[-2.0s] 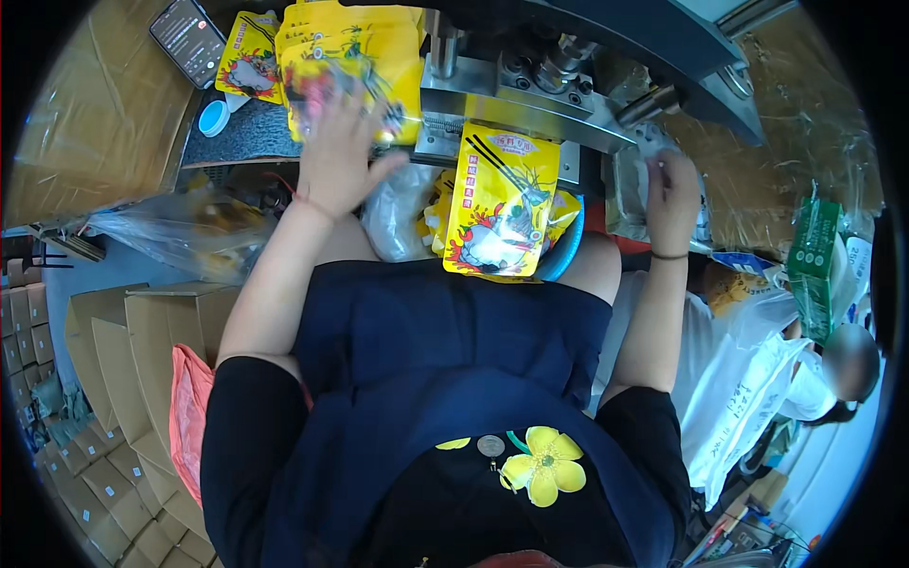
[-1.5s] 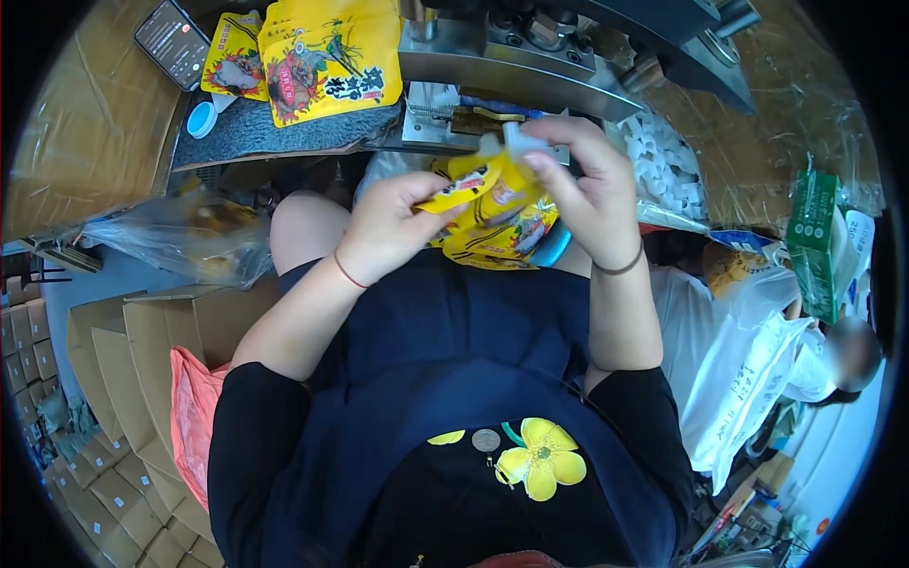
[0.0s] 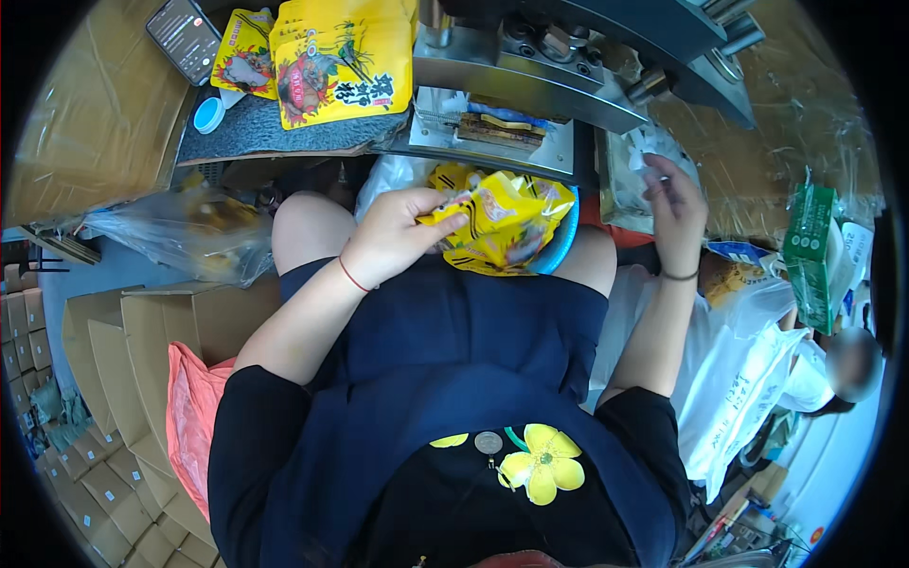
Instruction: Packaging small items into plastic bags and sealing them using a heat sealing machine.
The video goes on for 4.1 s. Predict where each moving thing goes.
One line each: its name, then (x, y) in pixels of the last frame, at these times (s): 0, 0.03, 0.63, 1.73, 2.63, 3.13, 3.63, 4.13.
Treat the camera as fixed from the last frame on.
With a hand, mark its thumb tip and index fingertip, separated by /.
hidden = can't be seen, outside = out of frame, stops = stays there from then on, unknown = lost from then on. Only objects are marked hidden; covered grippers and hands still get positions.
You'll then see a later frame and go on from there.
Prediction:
yellow printed pouch: (500, 216) (510, 214) (517, 251) (504, 217) hidden hidden hidden hidden
yellow printed pouch: (344, 71) (344, 71) (344, 71) (472, 192) (495, 191) (495, 191) hidden hidden
yellow printed pouch: hidden hidden hidden (341, 68) (341, 68) (409, 172) (520, 247) (527, 260)
white plastic spout: (641, 159) (635, 179) (552, 185) hidden hidden hidden hidden hidden
white plastic spout: hidden hidden hidden hidden hidden (652, 174) (557, 187) (565, 192)
left hand: (461, 219)/(460, 218) (467, 223)/(464, 221) (511, 259)/(522, 253) (452, 214)/(447, 210) (429, 127)/(401, 95) (398, 183)/(396, 177) (503, 243)/(505, 252) (514, 265)/(524, 262)
right hand: (650, 177)/(648, 158) (639, 182)/(637, 162) (591, 189)/(585, 161) (525, 170)/(535, 158) (619, 205)/(620, 179) (630, 183)/(643, 167) (555, 178)/(562, 176) (574, 184)/(578, 172)

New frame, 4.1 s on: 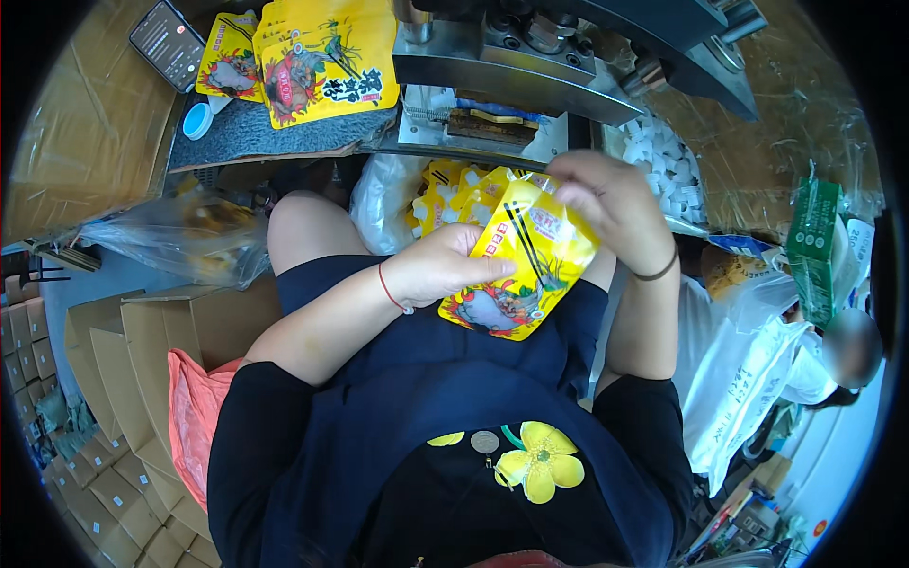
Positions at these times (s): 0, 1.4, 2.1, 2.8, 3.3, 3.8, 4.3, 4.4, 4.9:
yellow printed pouch: (328, 68) (516, 250) (492, 191) hidden hidden hidden hidden hidden hidden
yellow printed pouch: hidden (332, 71) (339, 103) (497, 226) (486, 186) (491, 188) (491, 188) hidden hidden
yellow printed pouch: hidden hidden hidden (327, 68) (327, 68) (349, 122) (496, 211) (510, 245) (488, 191)
white plastic spout: hidden hidden hidden hidden hidden hidden (535, 158) (557, 183) hidden
left hand: (508, 264)/(518, 260) (506, 254)/(516, 250) (366, 140)/(360, 97) (490, 235)/(488, 235) (488, 190)/(503, 178) (353, 154)/(359, 123) (471, 224)/(477, 226) (490, 246)/(500, 246) (480, 192)/(482, 168)
right hand: (569, 180)/(573, 168) (567, 177)/(559, 163) (642, 183)/(645, 162) (543, 159)/(538, 153) (626, 160)/(630, 143) (654, 157)/(662, 144) (547, 163)/(545, 152) (556, 175)/(549, 168) (637, 182)/(639, 166)

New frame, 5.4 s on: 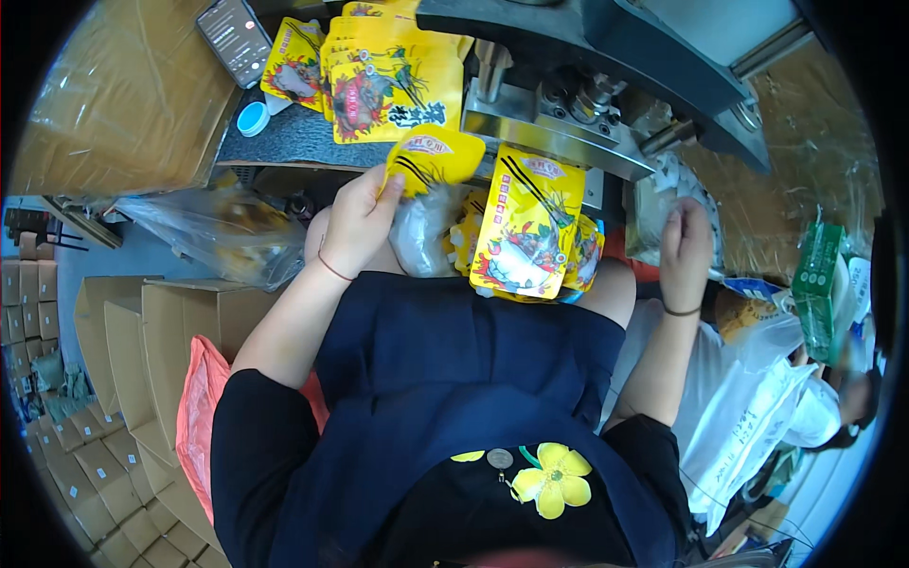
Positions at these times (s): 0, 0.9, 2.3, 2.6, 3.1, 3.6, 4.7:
yellow printed pouch: (432, 160) (527, 219) hidden hidden hidden hidden hidden
yellow printed pouch: (396, 94) (396, 94) (534, 232) (539, 225) (539, 225) hidden hidden
yellow printed pouch: hidden hidden (398, 108) (398, 108) (481, 209) (546, 268) (531, 223)
yellow printed pouch: hidden hidden hidden hidden (394, 81) (394, 81) (396, 163)
left hand: (410, 188)/(413, 178) (526, 227)/(539, 215) (535, 246)/(548, 234) (469, 159)/(444, 122) (470, 223)/(467, 215) (539, 277)/(541, 273) (411, 187)/(417, 163)
right hand: (669, 214)/(673, 200) (653, 199)/(651, 179) (667, 213)/(678, 197) (670, 212)/(670, 199) (597, 214)/(595, 206) (594, 214)/(589, 212) (681, 237)/(683, 232)

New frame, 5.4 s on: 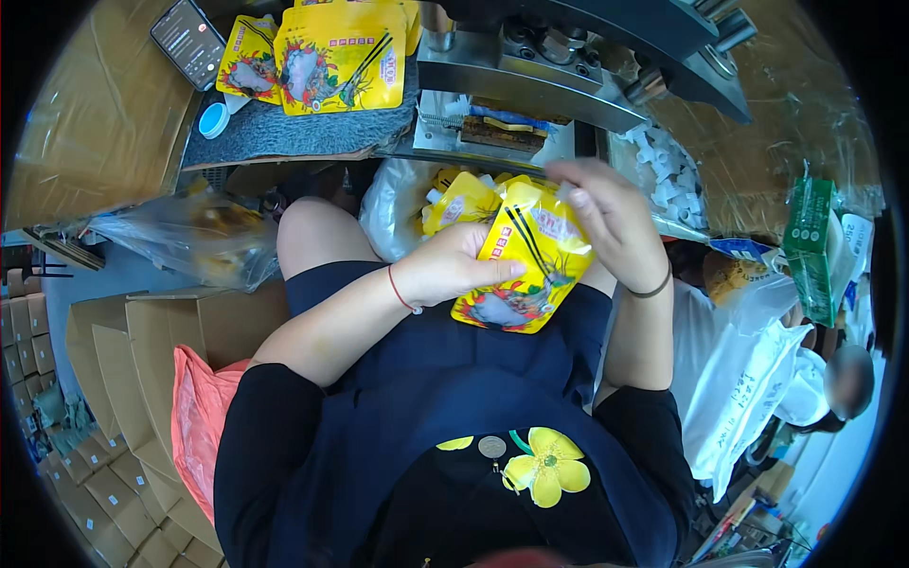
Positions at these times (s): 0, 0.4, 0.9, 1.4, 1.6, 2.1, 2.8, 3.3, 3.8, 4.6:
yellow printed pouch: (525, 256) (497, 192) (496, 212) (496, 212) (496, 212) hidden hidden hidden hidden hidden
white plastic spout: (567, 192) (553, 191) (536, 190) (518, 190) (518, 190) hidden hidden hidden hidden hidden
clear plastic bag of yellow pouches: (454, 206) (454, 206) (430, 211) (450, 228) (477, 230) (500, 242) (491, 227) (471, 217) (470, 222) (475, 228)
left hand: (520, 261)/(529, 258) (499, 193)/(510, 179) (382, 205)/(373, 201) (381, 196)/(376, 207) (422, 221)/(416, 235) (492, 243)/(487, 248) (516, 294)/(515, 269) (502, 261)/(491, 201) (480, 238)/(491, 242) (488, 273)/(477, 270)
right hand: (577, 187)/(565, 175) (576, 234)/(579, 230) (479, 252)/(482, 219) (548, 247)/(549, 236) (583, 219)/(580, 216) (574, 223)/(576, 214) (529, 268)/(532, 262) (493, 240)/(496, 234) (484, 260)/(484, 254) (520, 227)/(523, 230)

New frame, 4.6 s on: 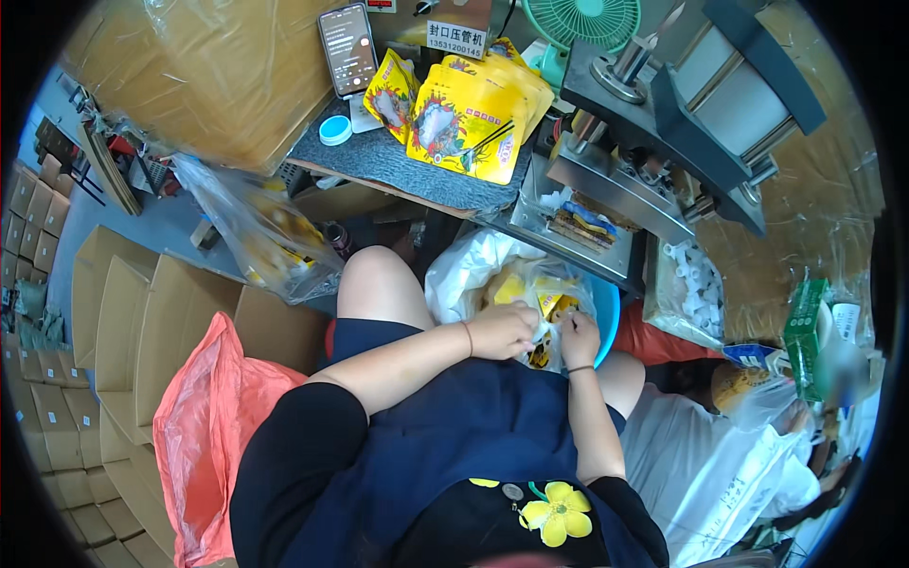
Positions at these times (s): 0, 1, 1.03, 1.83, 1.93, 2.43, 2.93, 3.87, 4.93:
clear plastic bag of yellow pouches: (534, 305) (558, 312) (555, 311) (550, 324) (574, 340) (637, 499) outside hidden hidden
empty clear plastic bag: hidden hidden hidden hidden hidden (696, 556) (584, 360) (558, 325) (516, 311)
left hand: (530, 350)/(521, 345) (521, 332)/(525, 331) (523, 330)/(527, 329) (446, 255)/(442, 249) (415, 251)/(412, 249) (437, 237)/(427, 241) (460, 281)/(444, 265) (524, 271)/(532, 253) (423, 322)/(412, 311)
right hand: (562, 319)/(563, 322) (527, 333)/(524, 314) (526, 333)/(522, 312) (501, 353)/(507, 350) (506, 346)/(509, 346) outside (638, 531)/(651, 525) (655, 380)/(653, 374) (588, 386)/(580, 372)

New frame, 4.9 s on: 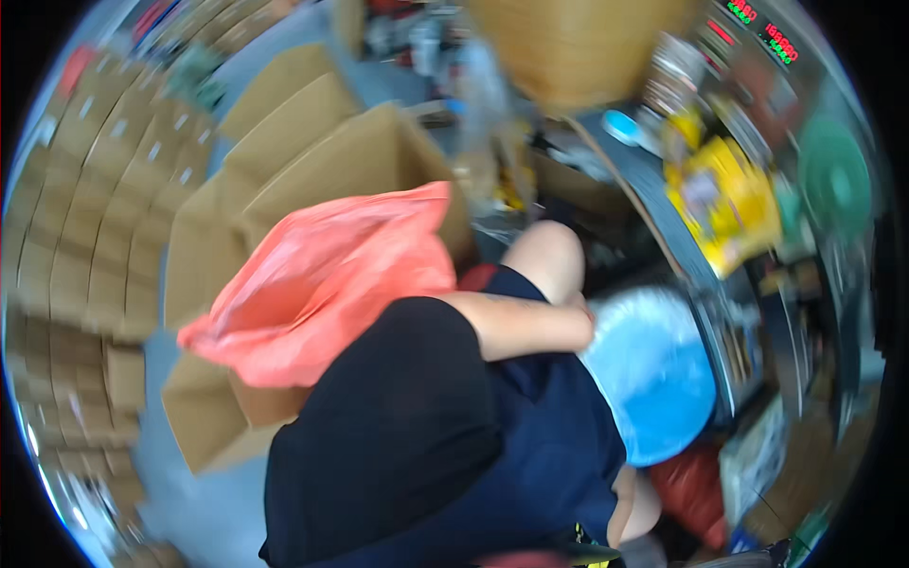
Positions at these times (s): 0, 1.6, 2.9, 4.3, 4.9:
empty clear plastic bag: (642, 369) (660, 340) stops
cardboard box of bagged pouches: hidden (393, 514) (300, 510) stops
empty cardboard box: (227, 405) hidden (224, 413) hidden (326, 484)
left hand: (556, 322)/(553, 307) (621, 290)/(611, 297) (155, 387)/(139, 376) (559, 335)/(554, 321) (627, 409)/(631, 410)
right hand: (628, 472)/(633, 456) (422, 505)/(432, 512) (541, 431)/(539, 421) (389, 534)/(381, 529) (361, 528)/(357, 527)

